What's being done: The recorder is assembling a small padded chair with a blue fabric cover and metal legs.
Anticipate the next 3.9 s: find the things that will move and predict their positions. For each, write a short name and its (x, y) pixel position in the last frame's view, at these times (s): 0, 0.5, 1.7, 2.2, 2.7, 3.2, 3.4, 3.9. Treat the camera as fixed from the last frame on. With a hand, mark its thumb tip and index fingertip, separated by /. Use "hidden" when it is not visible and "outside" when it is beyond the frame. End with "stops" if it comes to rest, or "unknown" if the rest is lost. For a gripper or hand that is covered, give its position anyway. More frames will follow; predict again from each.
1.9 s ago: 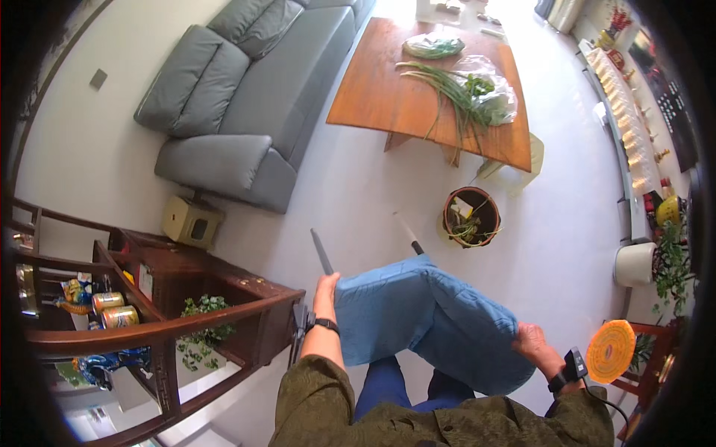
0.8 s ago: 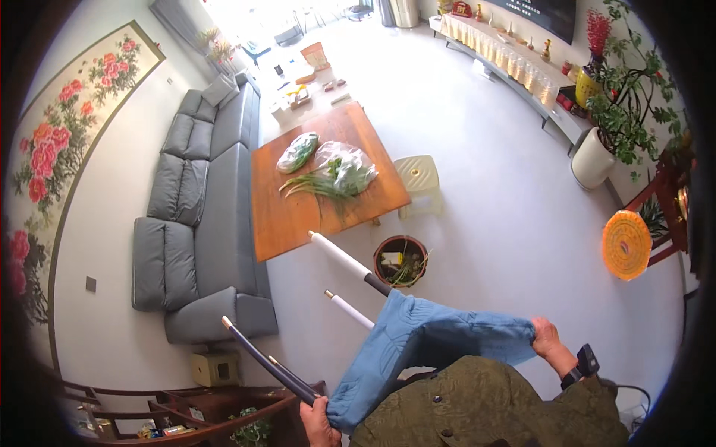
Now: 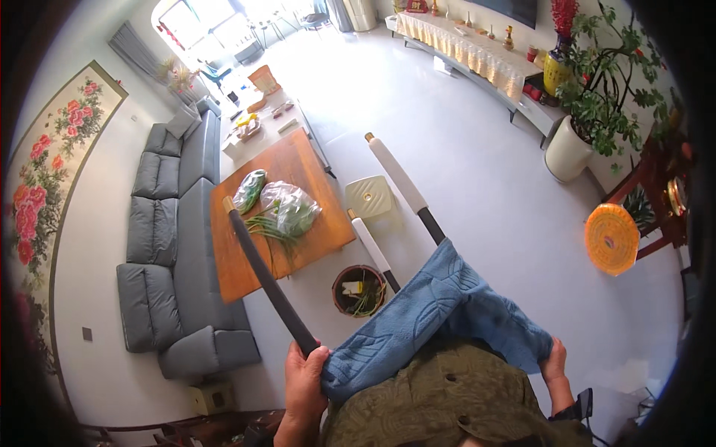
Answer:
padded chair with blue cover and metal legs: (434, 288) (436, 196) (428, 103) (403, 75) (397, 64) (379, 60) (370, 59) (359, 50)
left hand: (325, 347)/(318, 341) (341, 230)/(336, 227) (383, 113)/(377, 114) (371, 84)/(368, 86) (384, 57)/(378, 60) (371, 57)/(367, 59) (359, 57)/(356, 60) (353, 48)/(351, 50)
right hand: (544, 350)/(545, 341) (566, 265)/(568, 253) (527, 123)/(524, 119) (491, 72)/(490, 68) (470, 64)/(464, 60) (440, 47)/(436, 45) (430, 42)/(428, 40) (414, 33)/(411, 31)

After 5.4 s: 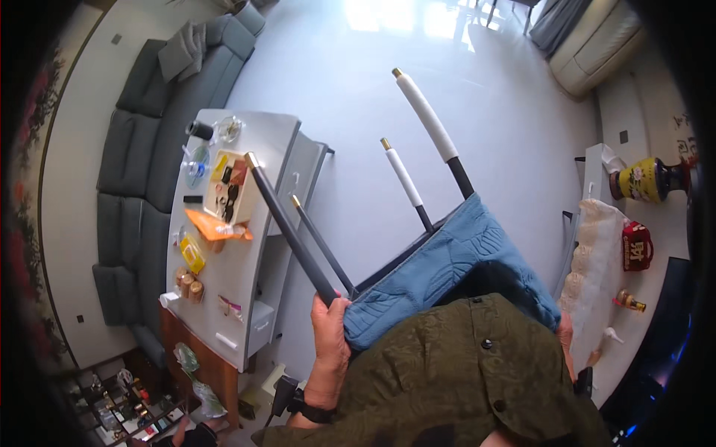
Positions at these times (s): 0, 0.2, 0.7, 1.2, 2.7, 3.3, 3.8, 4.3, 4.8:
padded chair with blue cover and metal legs: (456, 250) (466, 216) (465, 142) (414, 57) (329, 15) (290, 6) (268, 17) (237, 35) (211, 53)
left hand: (344, 302)/(339, 295) (368, 261)/(359, 252) (372, 150)/(362, 145) (328, 85)/(329, 91) (279, 35)/(277, 39) (250, 17)/(250, 21) (233, 23)/(232, 28) (200, 50)/(202, 55) (178, 72)/(181, 77)
right hand: (553, 322)/(557, 313) (554, 299)/(557, 292) (552, 250)/(554, 237) (549, 119)/(547, 112) outside outside outside outside (273, 9)/(267, 9)

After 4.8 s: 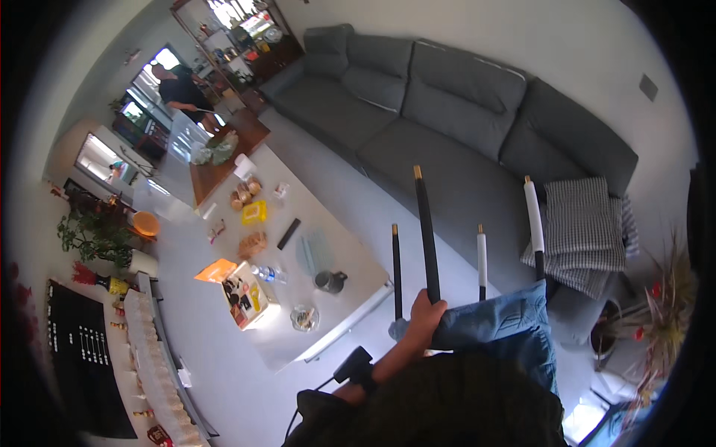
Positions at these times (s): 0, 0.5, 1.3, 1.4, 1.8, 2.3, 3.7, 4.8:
padded chair with blue cover and metal legs: (519, 317) (526, 260) (471, 161) (472, 151) (472, 155) (480, 167) (485, 168) hidden
left hand: (439, 302)/(434, 300) (461, 236)/(455, 238) (412, 144)/(410, 150) (410, 138)/(408, 143) (424, 176)/(422, 177) (441, 193)/(439, 194) (417, 298)/(421, 297) (427, 415)/(427, 409)
right hand: (547, 403)/(557, 394) (567, 361)/(578, 348) (584, 213)/(582, 204) (584, 198)/(580, 190) (571, 183)/(568, 172) (573, 192)/(571, 179) (522, 164)/(517, 151) (425, 265)/(408, 268)

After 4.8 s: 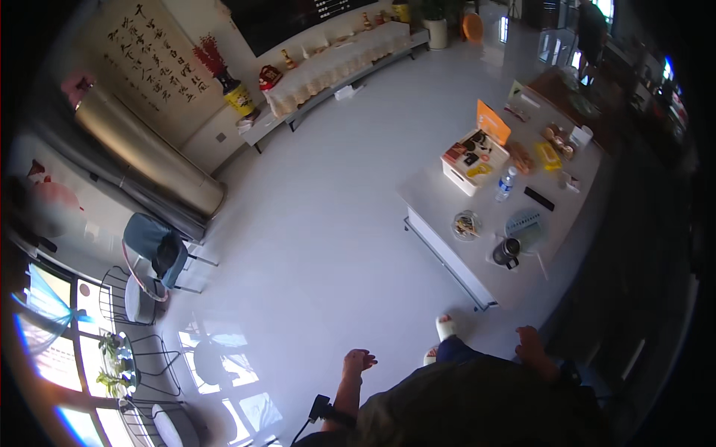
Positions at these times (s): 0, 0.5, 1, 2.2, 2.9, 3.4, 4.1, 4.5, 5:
left hand: (361, 351)/(368, 351) (354, 293)/(359, 293) (330, 306)/(332, 310) (294, 163)/(297, 167) (293, 136)/(295, 140) (308, 110)/(309, 114) (329, 96)/(328, 100) (334, 93)/(333, 96) (341, 101)/(342, 102)
right hand: (518, 348)/(518, 332) (500, 285)/(498, 274) (449, 222)/(445, 216) (400, 156)/(402, 156) (382, 118)/(385, 119) (382, 110)/(387, 111) (402, 85)/(404, 85) (367, 91)/(370, 92) (376, 119)/(379, 122)

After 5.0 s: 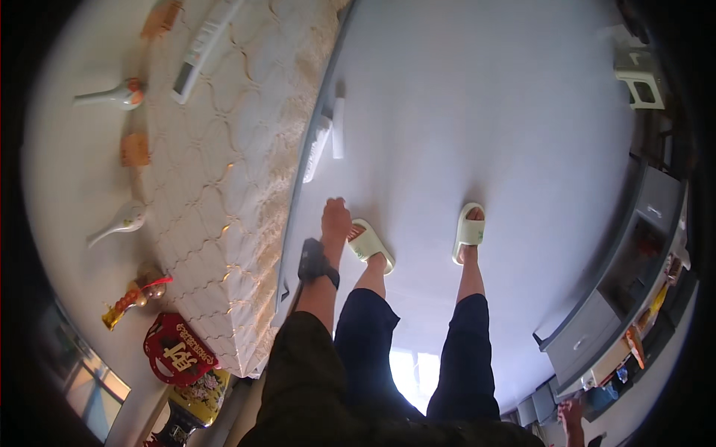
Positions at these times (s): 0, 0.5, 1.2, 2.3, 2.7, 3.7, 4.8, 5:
white foam tube sleeve: (338, 129) (338, 129) (362, 178) hidden (609, 430) outside outside outside
left hand: (340, 208)/(341, 202) (337, 172)/(339, 157) (370, 181)/(363, 175) (605, 411)/(619, 367) (547, 430)/(551, 396) outside outside outside
right hand: (558, 408)/(560, 405) (530, 410)/(531, 407) (544, 393)/(544, 390) unknown

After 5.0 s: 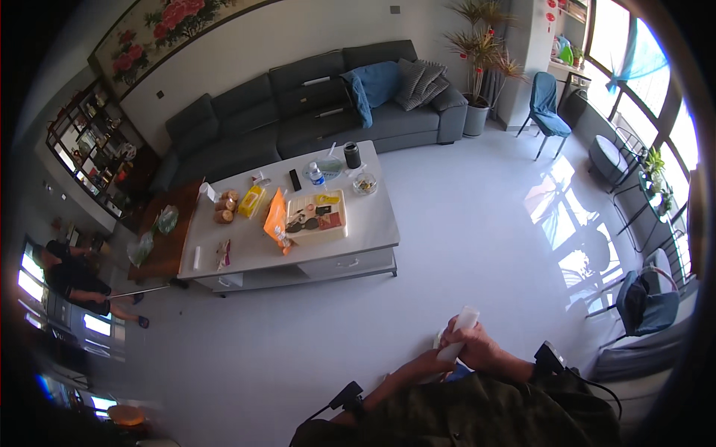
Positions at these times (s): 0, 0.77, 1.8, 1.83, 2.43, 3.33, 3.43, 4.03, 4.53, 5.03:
padded chair with blue cover and metal legs: (362, 89) (362, 89) (362, 89) (362, 89) (362, 89) (362, 89) (349, 80) (352, 86) stops
white foam tube sleeve: (458, 334) (486, 222) (432, 125) (431, 122) (375, 107) (319, 117) (315, 118) (292, 125) (283, 137) (291, 125)
left hand: (452, 365)/(450, 367) (483, 255)/(473, 249) (433, 147)/(432, 146) (431, 144)/(430, 143) (385, 108)/(385, 111) (324, 114)/(326, 117) (319, 117)/(322, 120) (296, 122)/(298, 125) (282, 135)/(286, 136) (291, 124)/(295, 125)
right hand: (452, 338)/(454, 329) (489, 208)/(489, 206) (432, 113)/(429, 112) (432, 112)/(428, 110) (412, 105)/(410, 109) (354, 92)/(349, 88) (353, 95)/(348, 92) (360, 100)/(355, 98) stops

